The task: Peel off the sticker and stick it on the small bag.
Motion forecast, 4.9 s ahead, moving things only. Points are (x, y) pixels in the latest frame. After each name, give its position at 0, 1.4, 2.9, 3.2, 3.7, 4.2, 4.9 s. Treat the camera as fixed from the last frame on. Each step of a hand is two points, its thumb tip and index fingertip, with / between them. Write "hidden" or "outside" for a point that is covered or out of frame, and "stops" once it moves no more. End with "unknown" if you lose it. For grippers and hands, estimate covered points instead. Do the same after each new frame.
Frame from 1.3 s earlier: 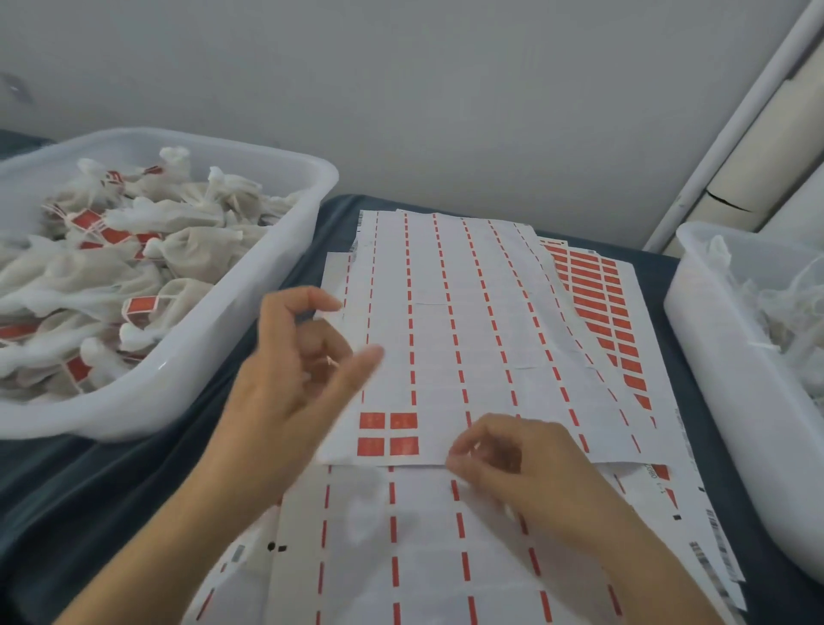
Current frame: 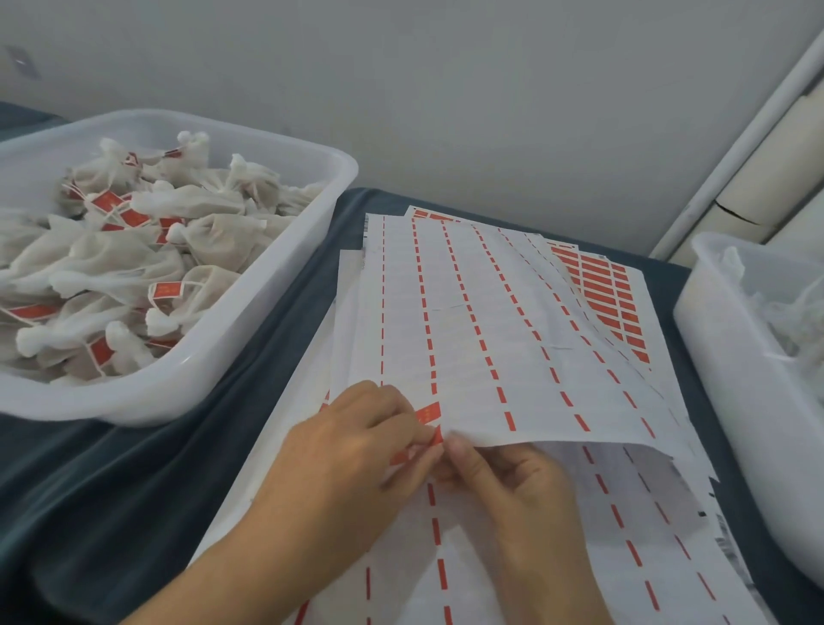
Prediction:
red rectangular sticker: (422, 442) (550, 372) (532, 450) (525, 459) (493, 434) (505, 442) (513, 454)
small white mesh bag: hidden hidden (429, 462) (429, 468) (406, 526) (413, 521) hidden
white sticker sheet with red dashes: (489, 338) (508, 354) stops
left hand: (458, 445)/(435, 454) (430, 372)/(485, 363) (523, 447)/(533, 457) (528, 449)/(539, 460) (501, 455)/(485, 476) (516, 462)/(514, 457) (514, 464)/(504, 395)
right hand: (447, 445)/(436, 420) (513, 446)/(521, 391) (549, 475)/(517, 459) (540, 484)/(507, 471) (589, 460)/(558, 391) (536, 444)/(498, 416) (558, 463)/(517, 411)

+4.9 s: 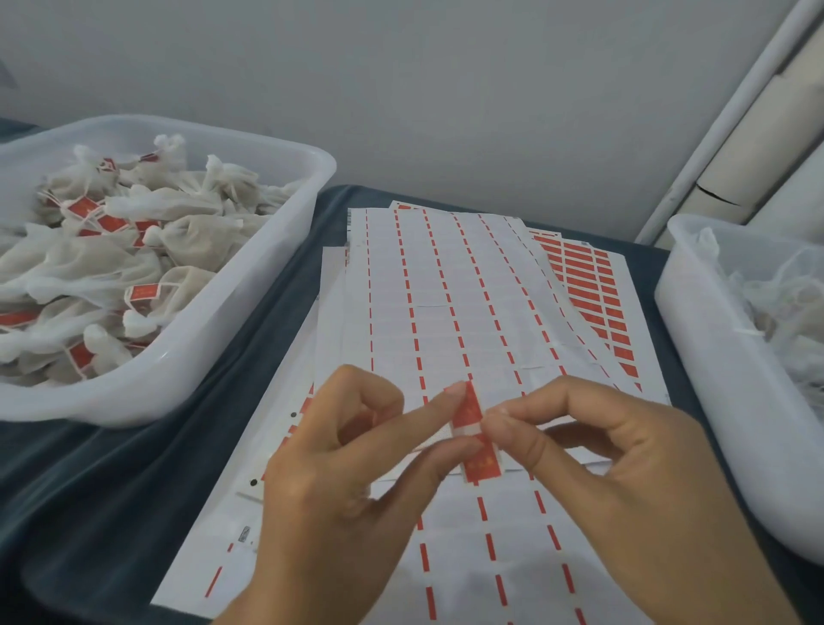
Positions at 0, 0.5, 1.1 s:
red rectangular sticker: (474, 432) (466, 426) (455, 403)
left hand: (478, 443)/(467, 377) (474, 446)/(476, 400) (447, 434)/(457, 419)
right hand: (506, 435)/(475, 391) (488, 427)/(456, 403) (467, 440)/(452, 398)

